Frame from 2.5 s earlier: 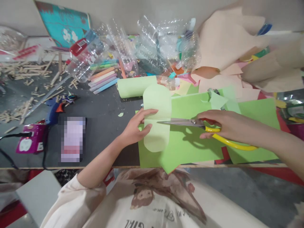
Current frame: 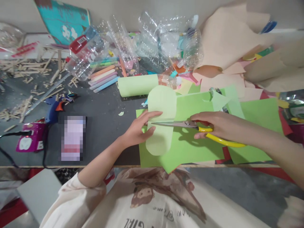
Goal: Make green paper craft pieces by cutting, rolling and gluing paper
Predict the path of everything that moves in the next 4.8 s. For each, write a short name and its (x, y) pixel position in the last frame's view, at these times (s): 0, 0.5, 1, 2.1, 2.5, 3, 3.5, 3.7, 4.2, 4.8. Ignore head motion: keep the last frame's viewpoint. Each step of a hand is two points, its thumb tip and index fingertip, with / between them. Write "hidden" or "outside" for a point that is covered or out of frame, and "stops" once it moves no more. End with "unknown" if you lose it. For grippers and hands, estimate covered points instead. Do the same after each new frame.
scissors with yellow and red handles: hidden (193, 126) (193, 127) (249, 116) (244, 113) stops
pale green rounded paper piece: (162, 103) (163, 103) (163, 104) (122, 107) (123, 110) (129, 110) (139, 114) (142, 112) (155, 116) (157, 112)
pale green rounded paper piece: (159, 140) (160, 139) (158, 140) (124, 140) (123, 137) stops
black pen: (224, 111) (224, 111) (224, 111) (224, 111) (224, 104) (250, 94) (191, 133) (197, 138) (193, 129) (180, 120)
left hand: (153, 126)/(162, 114) (153, 127)/(163, 114) (153, 127)/(164, 115) (120, 128)/(123, 112) (121, 128)/(123, 116) (125, 123)/(129, 118) (145, 131)/(142, 114) (150, 135)/(153, 121) (164, 142)/(169, 126) (168, 144)/(169, 125)

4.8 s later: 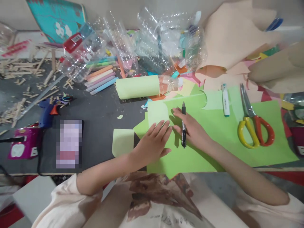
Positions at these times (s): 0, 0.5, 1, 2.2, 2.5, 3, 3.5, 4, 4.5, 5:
pale green rounded paper piece: (158, 114) (155, 111) (154, 111) (154, 110) (154, 110) (154, 110) (154, 110) (154, 110) (151, 111) (145, 109)
black pen: (184, 125) (181, 134) (178, 132) (194, 117) (198, 114) (196, 112) (195, 112) (201, 111) (174, 100) (160, 102)
left hand: (169, 148)/(171, 128) (169, 145)/(167, 124) (167, 140)/(165, 121) (165, 140)/(165, 121) (165, 139)/(165, 121) (164, 139)/(165, 121) (163, 139)/(165, 121) (164, 138)/(165, 121) (162, 136)/(162, 120) (157, 128)/(157, 118)
right hand: (174, 126)/(169, 117) (172, 134)/(167, 125) (170, 133)/(165, 122) (175, 107)/(169, 113) (167, 110)/(175, 115) (167, 111)/(176, 118) (167, 112)/(177, 118) (173, 105)/(178, 112) (180, 100)/(181, 91) (173, 113)/(173, 119)

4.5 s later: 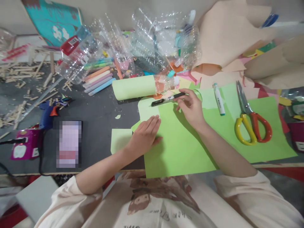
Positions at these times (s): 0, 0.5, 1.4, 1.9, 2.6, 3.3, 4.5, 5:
pale green rounded paper piece: (148, 111) (142, 109) (137, 106) stops
black pen: (169, 99) (162, 100) stops
bright green paper sheet: (186, 139) (184, 139) (178, 145) (176, 137) (177, 169) (171, 133) (169, 132) (170, 138)
left hand: (160, 135)/(159, 120) (154, 128)/(154, 117) (161, 134)/(159, 136) (151, 124)/(156, 127) (146, 119)/(150, 129) (154, 121)/(150, 115) (147, 117)/(143, 114) (151, 122)/(146, 116)
right hand: (176, 99)/(177, 90) (169, 112)/(170, 118) (165, 115)/(157, 108) (170, 146)/(172, 118) (201, 185)/(171, 181) (168, 125)/(161, 113) (167, 120)/(161, 110) (168, 122)/(179, 114)

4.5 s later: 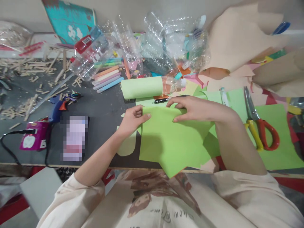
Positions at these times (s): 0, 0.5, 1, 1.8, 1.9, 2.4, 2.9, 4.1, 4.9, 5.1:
bright green paper sheet: (174, 132) (175, 138) (174, 142) (173, 141) (173, 141) (175, 142) (175, 143) (176, 144) (171, 135) (169, 135)
left hand: (153, 115)/(148, 113) (157, 121)/(151, 115) (158, 123)/(151, 117) (158, 117)/(147, 121) (158, 117)/(146, 122) (159, 120)/(146, 124) (162, 121)/(148, 125) (160, 124)/(146, 126) (141, 110)/(138, 117) (139, 108)/(137, 114)
right hand: (172, 121)/(167, 110) (173, 123)/(185, 115) (161, 124)/(158, 119) (157, 116)/(166, 120) (159, 114)/(169, 118) (155, 114)/(159, 116) (155, 114)/(159, 116) (156, 113)/(160, 116) (163, 110)/(170, 116) (168, 110)/(174, 114)

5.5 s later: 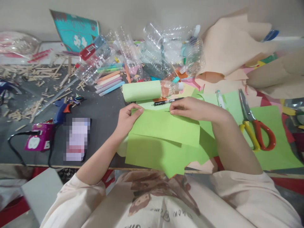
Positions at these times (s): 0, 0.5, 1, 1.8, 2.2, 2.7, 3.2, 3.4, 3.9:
bright green paper sheet: (161, 136) (159, 131) (157, 141) (187, 124) (174, 127) (158, 109) (174, 116) (176, 118) (174, 118)
left hand: (144, 109)/(142, 112) (143, 108)/(140, 110) (143, 113)/(141, 116) (156, 130)/(146, 133) (158, 127)/(153, 131) (155, 117)/(153, 119) unknown
right hand: (169, 112)/(177, 116) (177, 96)/(177, 102) (160, 116)/(162, 121) (199, 77)/(205, 81) (183, 85)/(177, 87) (178, 105)/(177, 102) (162, 140)/(153, 122) (158, 132)/(153, 119) (171, 131)/(165, 127)

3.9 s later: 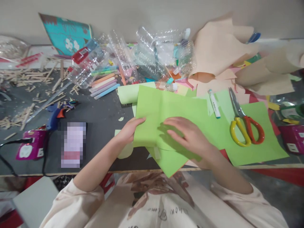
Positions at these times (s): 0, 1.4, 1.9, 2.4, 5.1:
scissors with yellow and red handles: (241, 117) (200, 152) (191, 150) (183, 149) (176, 149)
bright green paper sheet: (170, 118) (148, 100) (141, 94) (145, 95) (151, 104)
left hand: (147, 118)/(149, 119) (130, 112)/(136, 107) (124, 108)/(130, 102) (128, 109)/(132, 105) (134, 116)/(139, 110)
right hand: (168, 131)/(162, 128) (225, 153)/(190, 159) unknown

